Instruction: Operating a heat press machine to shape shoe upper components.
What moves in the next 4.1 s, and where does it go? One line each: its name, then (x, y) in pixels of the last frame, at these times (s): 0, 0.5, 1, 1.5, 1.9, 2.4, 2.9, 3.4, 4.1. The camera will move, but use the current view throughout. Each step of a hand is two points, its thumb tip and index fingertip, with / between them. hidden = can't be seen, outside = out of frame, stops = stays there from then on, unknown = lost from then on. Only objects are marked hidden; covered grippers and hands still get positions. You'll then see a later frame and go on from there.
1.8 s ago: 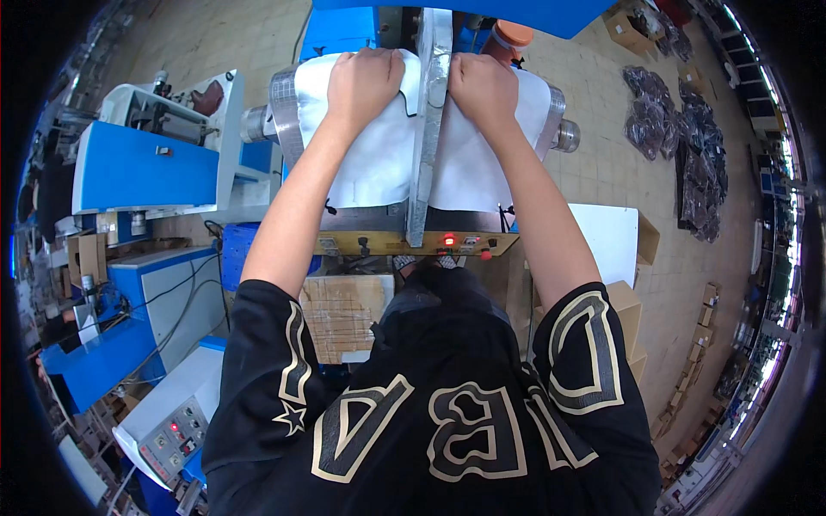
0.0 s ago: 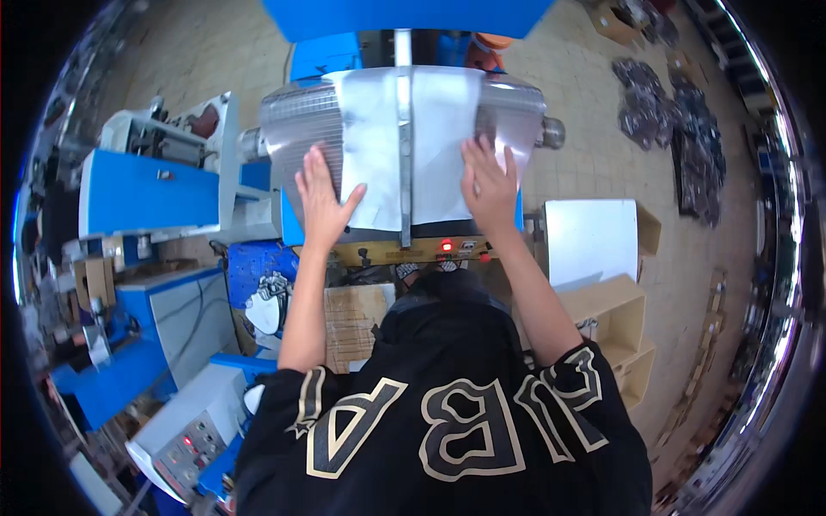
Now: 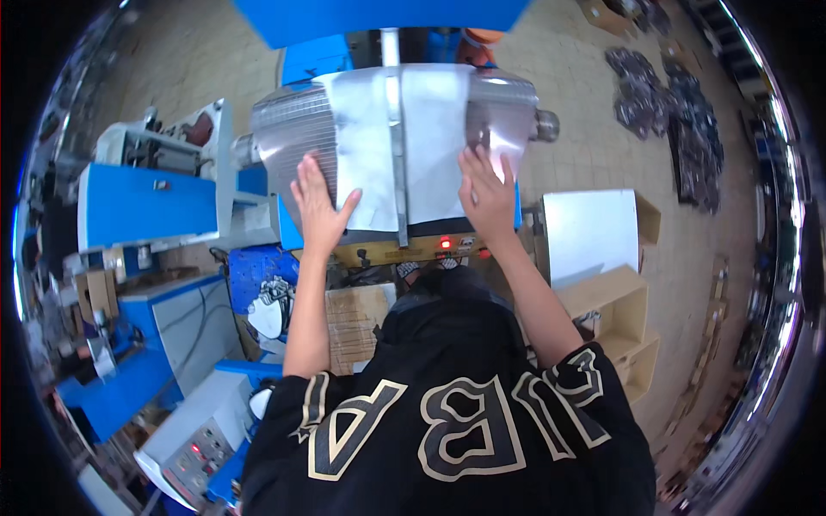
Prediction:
stack of black shoe uppers: hidden hidden (567, 337) (567, 338) (593, 337) (568, 334) stops
left hand: (361, 191)/(312, 157) (339, 184)/(289, 154) (296, 170)/(269, 142) (346, 253)/(328, 237) (406, 282)/(394, 274) (411, 282)/(398, 273) (410, 296)/(398, 291) (403, 304)/(397, 301) (407, 308)/(399, 306)
right hand: (470, 178)/(468, 156) (520, 275)/(523, 287) (576, 343)/(575, 344) (575, 344)/(577, 342) (586, 349)/(595, 347) (579, 344)/(576, 343) (564, 332)/(562, 331) (570, 324)/(569, 321) (578, 305)/(576, 302)

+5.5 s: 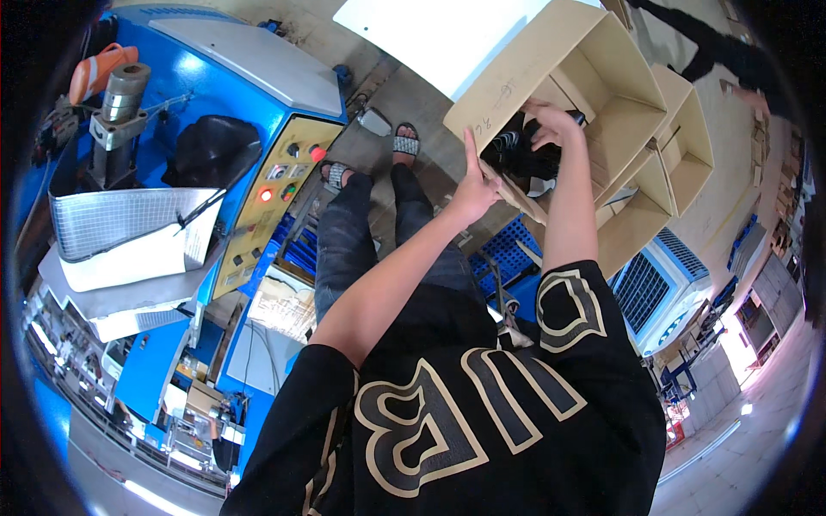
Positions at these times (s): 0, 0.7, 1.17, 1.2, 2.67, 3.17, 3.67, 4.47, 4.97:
black shoe upper with white lining: hidden hidden hidden hidden hidden hidden hidden (62, 336) (60, 239)
black shoe upper with white lining: (213, 150) (213, 150) (213, 150) (213, 150) (213, 150) (236, 144) (197, 207) (170, 458) (195, 386)
stack of black shoe uppers: (539, 148) (553, 161) (531, 170) (534, 171) hidden hidden hidden hidden hidden
left hand: (501, 184)/(466, 133) (510, 182)/(467, 158) (510, 166)/(505, 163) (509, 167)/(503, 163) (368, 511)/(398, 496) unknown
right hand: (523, 111)/(523, 108) (546, 128)/(561, 117) (525, 150)/(535, 138) (526, 150)/(535, 138) (274, 129)/(303, 105) (273, 83)/(280, 82) (312, 83)/(325, 85) (149, 376)/(160, 368) (75, 239)/(74, 227)

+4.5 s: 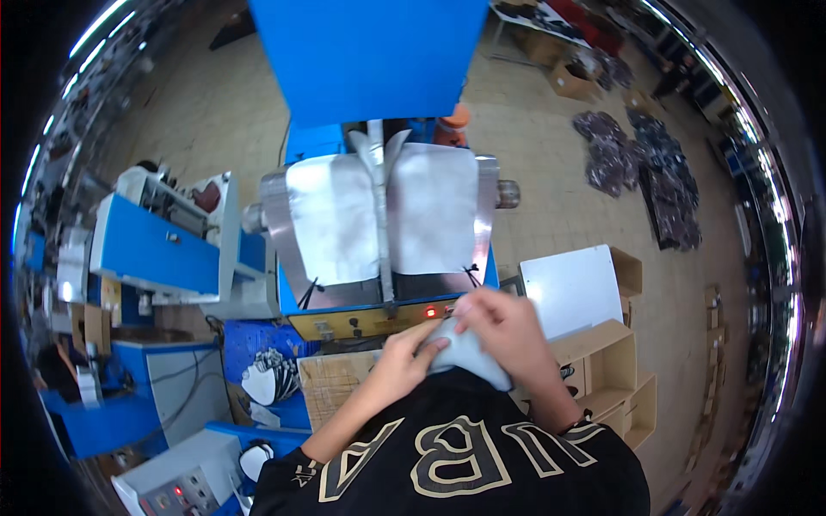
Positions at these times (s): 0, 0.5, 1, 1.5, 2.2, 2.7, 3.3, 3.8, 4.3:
black shoe upper with white lining: (378, 152) (406, 146) (629, 297) (578, 362) hidden hidden hidden hidden hidden
black shoe upper with white lining: (465, 352) (383, 353) (337, 343) (319, 346) (368, 349) (387, 314) (386, 260) (376, 193) (375, 183)
left hand: (443, 347)/(441, 321) (365, 341)/(361, 328) (322, 325)/(324, 314) (317, 340)/(318, 334) (349, 330)/(347, 330) (368, 298)/(365, 295) (371, 233)/(369, 230) (357, 188)/(362, 167) (372, 211)/(366, 160)
right hand: (463, 303)/(468, 311) (404, 165)/(412, 164) (607, 321)/(610, 311) (569, 372)/(565, 367) (562, 353)/(567, 351) (401, 313)/(407, 309) (409, 252)/(411, 241) (399, 216)/(390, 175) (399, 218)/(392, 158)

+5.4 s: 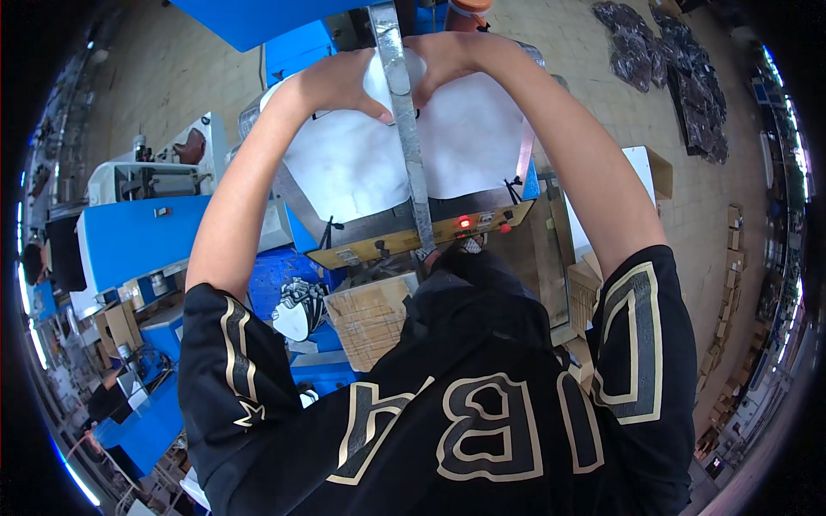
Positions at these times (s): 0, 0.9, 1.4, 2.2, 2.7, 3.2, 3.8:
left hand: (381, 122)/(380, 65) (374, 119)/(378, 59) (375, 123)/(371, 72) (379, 57)/(371, 65) (369, 55)/(359, 70) (377, 63)/(368, 63) (344, 147)/(312, 119)
right hand: (422, 107)/(398, 59) (417, 103)/(398, 55) (420, 107)/(400, 58) (399, 52)/(403, 52) (417, 47)/(414, 53) (415, 47)/(413, 48) (498, 109)/(509, 76)

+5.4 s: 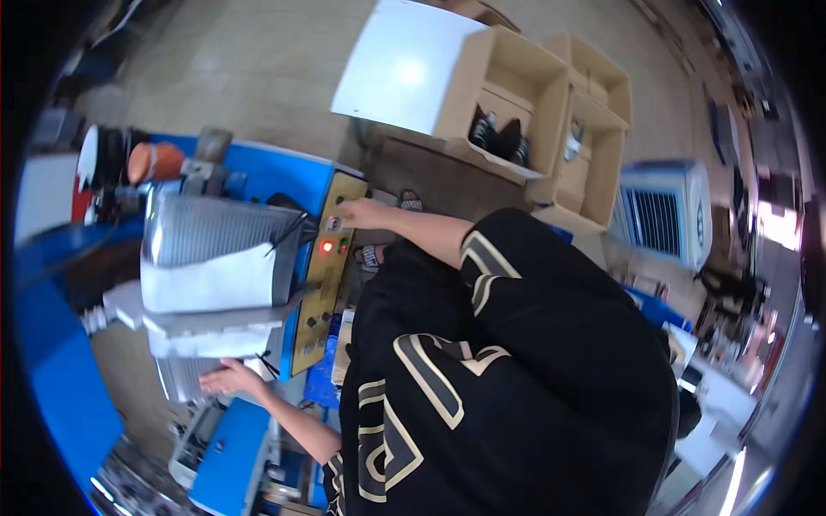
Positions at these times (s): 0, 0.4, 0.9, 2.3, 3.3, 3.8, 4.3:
black shoe upper with white lining: (289, 209) (291, 209) (288, 181) (368, 302) (349, 270) (328, 295) (290, 324)
left hand: (216, 348)/(192, 371) (213, 351)/(191, 376) (218, 350)/(196, 375) (376, 305)/(370, 295) (330, 301)/(326, 293) (300, 308)/(299, 301) (251, 353)/(264, 324)
right hand: (342, 226)/(339, 211) (306, 226)/(319, 219) (309, 174)/(309, 163) (335, 233)/(320, 219) (349, 216)/(351, 220) (321, 272)/(298, 259) (278, 285)/(274, 273)

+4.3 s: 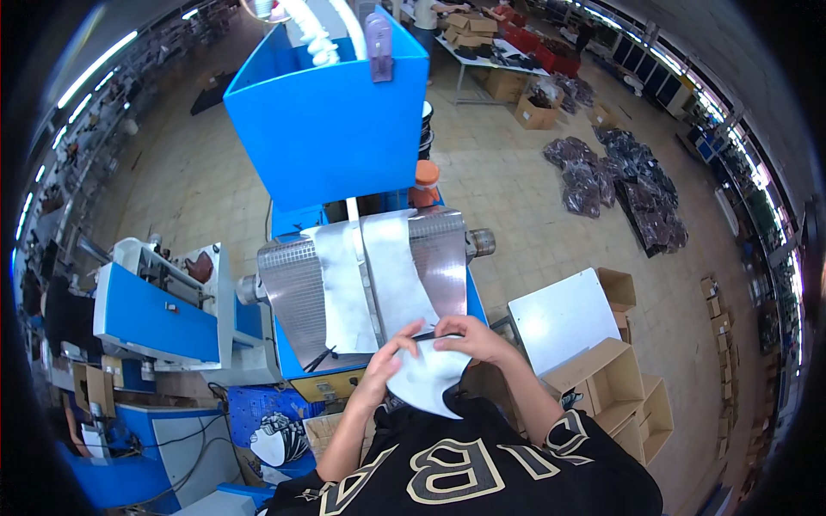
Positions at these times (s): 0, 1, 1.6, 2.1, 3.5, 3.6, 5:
black shoe upper with white lining: hidden hidden hidden hidden (386, 245) (389, 237) (623, 388)
black shoe upper with white lining: (427, 374) (440, 373) (449, 399) (473, 401) (378, 401) (381, 395) (360, 339)
left hand: (403, 357)/(417, 356) (426, 360)/(425, 345) (439, 391)/(447, 385) (465, 394)/(471, 388) (367, 367)/(368, 362) (364, 367)/(358, 355) (348, 315)/(349, 307)
right hand: (435, 350)/(436, 342) (669, 484)/(680, 492) (532, 353)/(525, 365) (502, 408)/(495, 422) (386, 253)/(386, 240) (384, 245)/(388, 231) (629, 400)/(628, 401)

